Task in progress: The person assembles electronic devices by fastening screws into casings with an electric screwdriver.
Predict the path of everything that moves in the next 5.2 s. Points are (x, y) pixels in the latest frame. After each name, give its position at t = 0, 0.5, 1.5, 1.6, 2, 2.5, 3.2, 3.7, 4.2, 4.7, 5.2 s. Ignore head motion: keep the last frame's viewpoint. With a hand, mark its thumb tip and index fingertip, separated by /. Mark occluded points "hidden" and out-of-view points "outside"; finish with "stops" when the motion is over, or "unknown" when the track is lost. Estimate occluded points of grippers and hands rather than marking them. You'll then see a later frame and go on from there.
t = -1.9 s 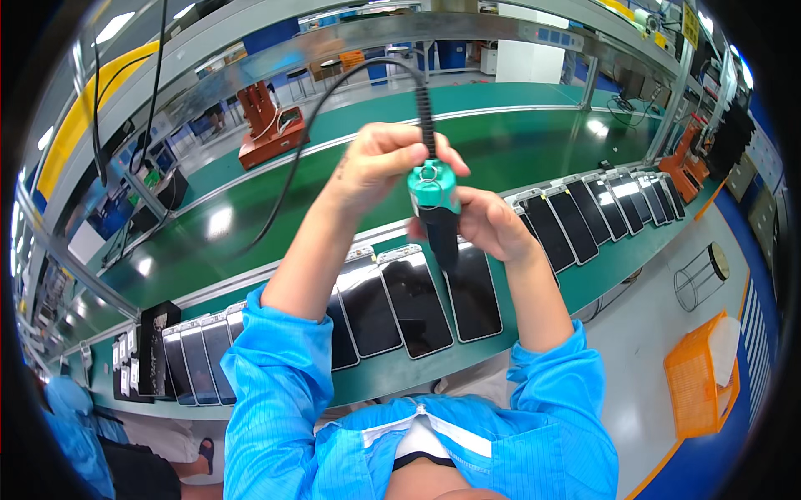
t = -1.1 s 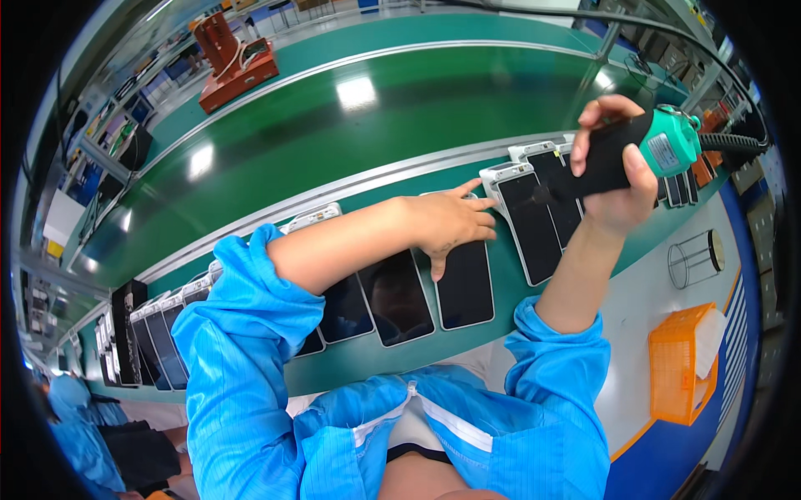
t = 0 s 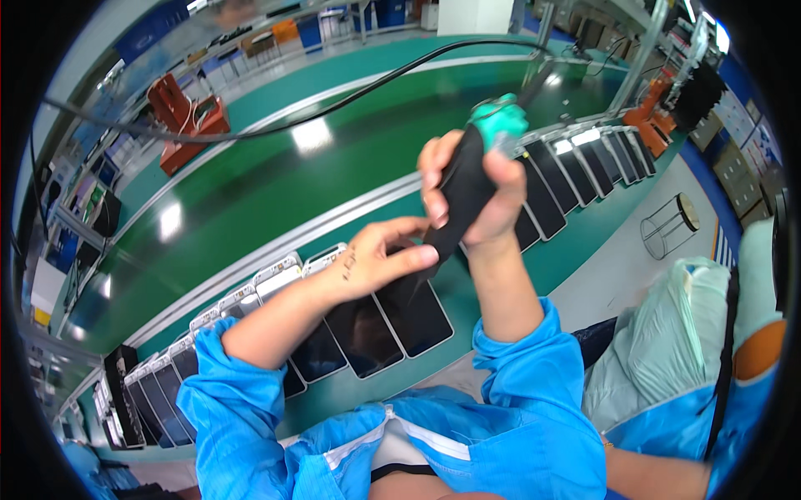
black and teal electric screwdriver: (469, 181) (378, 226) (435, 197) (439, 194) (468, 180) (468, 218) (482, 264) (476, 264) (471, 269) (470, 245) (424, 219)
left hand: (434, 254)/(437, 237) (385, 290)/(391, 273) (139, 417)/(138, 412) (140, 417)/(139, 412) (137, 426)/(136, 425) (218, 359)/(218, 347) (359, 292)/(363, 277) (358, 291)/(361, 276) (364, 294)/(365, 282) (363, 288)/(383, 275) (420, 335)/(393, 296)
right hand: (507, 151)/(441, 161) (367, 264)/(339, 237) (482, 126)/(437, 104) (488, 130)/(448, 107) (493, 189)/(450, 160) (513, 220)/(469, 169) (533, 304)/(519, 224) (528, 309)/(511, 231) (520, 316)/(503, 233) (527, 288)/(479, 198) (466, 260)/(421, 177)

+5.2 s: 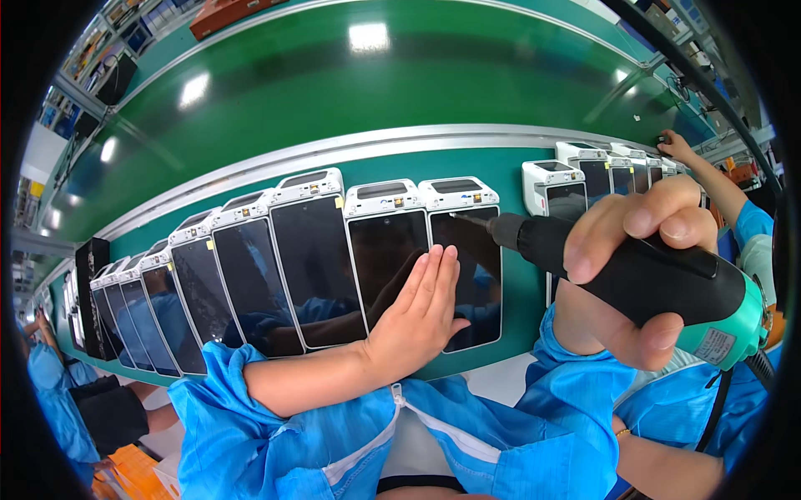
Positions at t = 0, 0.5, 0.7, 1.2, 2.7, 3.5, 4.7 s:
black and teal electric screwdriver: (638, 275) (574, 224) (571, 224) (565, 224) (539, 191) (540, 193) (586, 265)
left hand: (460, 323)/(448, 269) (464, 321)/(451, 270) (462, 321)/(445, 273) (465, 323)/(447, 273) (464, 320)/(448, 270) (463, 322)/(445, 269) (102, 321)/(102, 322)
right hand: (657, 363)/(677, 222) (612, 322)/(606, 165) (595, 321)/(595, 170) (588, 319)/(590, 166) (533, 295)/(506, 138) (520, 249)/(492, 145) (677, 324)/(702, 193)

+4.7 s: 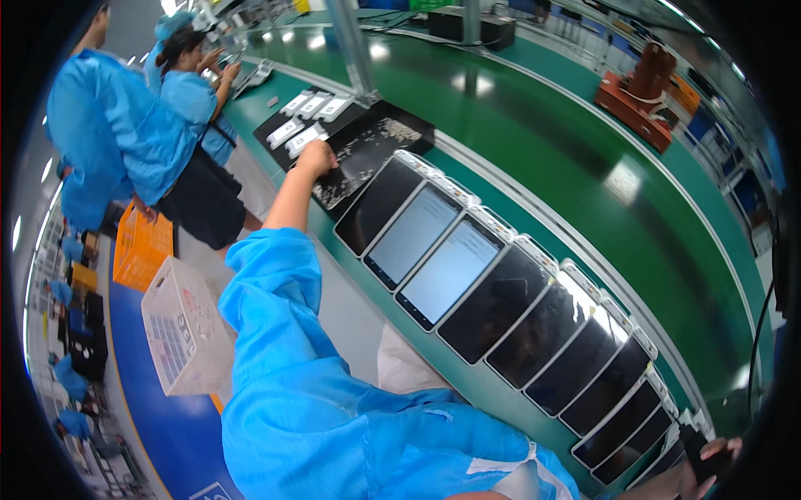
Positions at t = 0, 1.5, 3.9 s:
black and teal electric screwdriver: (701, 456) hidden (712, 441)
left hand: (329, 162)/(328, 162) (643, 436)/(650, 429) unknown

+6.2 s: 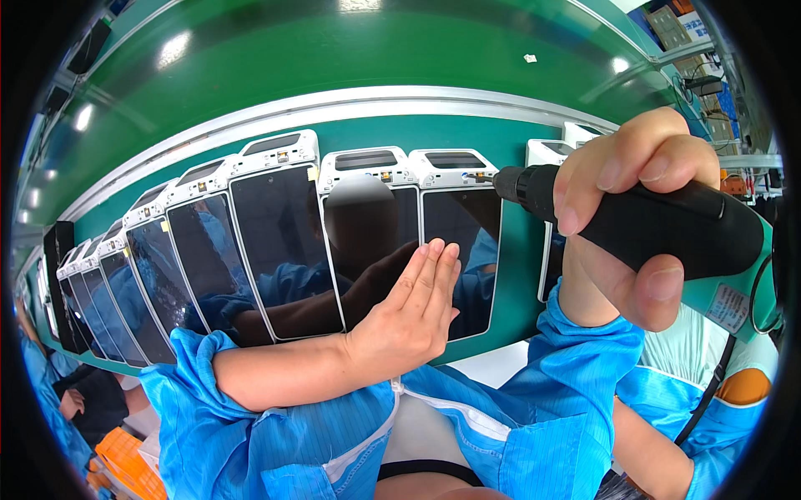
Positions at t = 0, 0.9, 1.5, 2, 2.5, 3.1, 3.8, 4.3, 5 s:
black and teal electric screwdriver: (651, 225) (645, 237) hidden hidden hidden hidden hidden (684, 346) (669, 343)
left hand: (447, 309)/(446, 264) (59, 300)/(52, 298) (76, 308)/(74, 305) (74, 296)/(74, 291) (48, 294)/(46, 284) (52, 254)/(64, 260) (356, 215)/(371, 224) (445, 285)/(453, 287) (452, 290)/(458, 303)
right hand: (647, 313)/(655, 172) (710, 258)/(713, 158) unknown

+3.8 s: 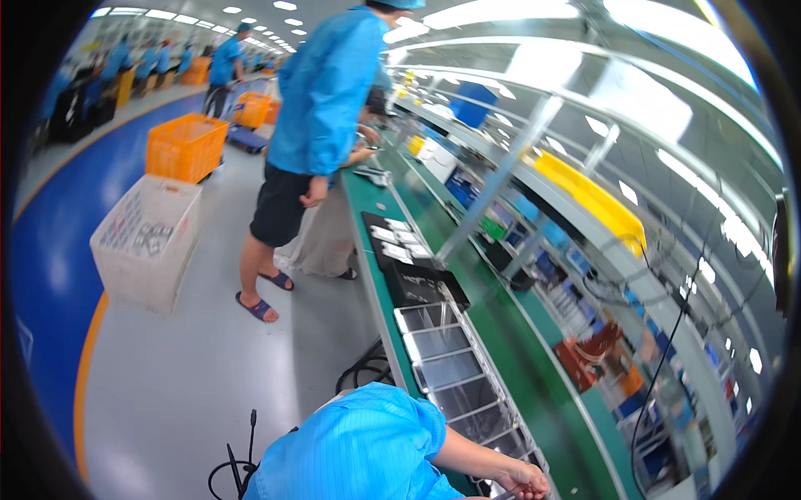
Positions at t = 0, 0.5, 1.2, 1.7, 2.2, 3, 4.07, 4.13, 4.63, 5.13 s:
left hand: (545, 490)/(542, 495) outside outside outside outside outside unknown

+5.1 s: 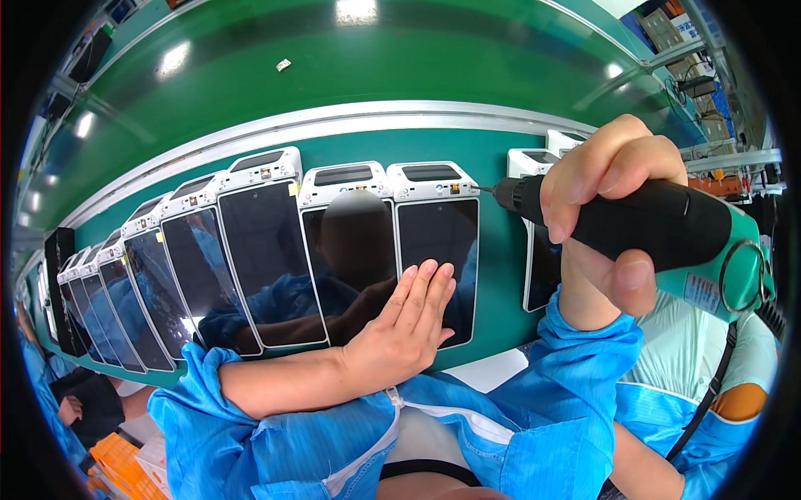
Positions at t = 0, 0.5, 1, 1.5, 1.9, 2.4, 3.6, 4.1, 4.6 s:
black and teal electric screwdriver: (638, 225) (697, 264) (620, 302) (680, 237) (735, 326) (741, 349) (746, 330) (748, 325) (750, 324)
white handheld terminal with black screen: (538, 231) (538, 231) (538, 231) (538, 231) (552, 235) (526, 231) (559, 248) stops
white handheld terminal with yellow sticker: (584, 193) (584, 193) (584, 193) (584, 193) (584, 193) (584, 193) (600, 208) (623, 220) (625, 220)
white handheld terminal with yellow sticker: (616, 201) (616, 201) (616, 201) (616, 201) (616, 201) (616, 201) (598, 211) (591, 206) (562, 207)
right hand: (624, 289)/(613, 169) (720, 291)/(731, 175) (627, 295)/(669, 201) (740, 298)/(750, 189) (759, 356)/(774, 285) (748, 384)/(772, 317) (750, 343)/(763, 297) stops

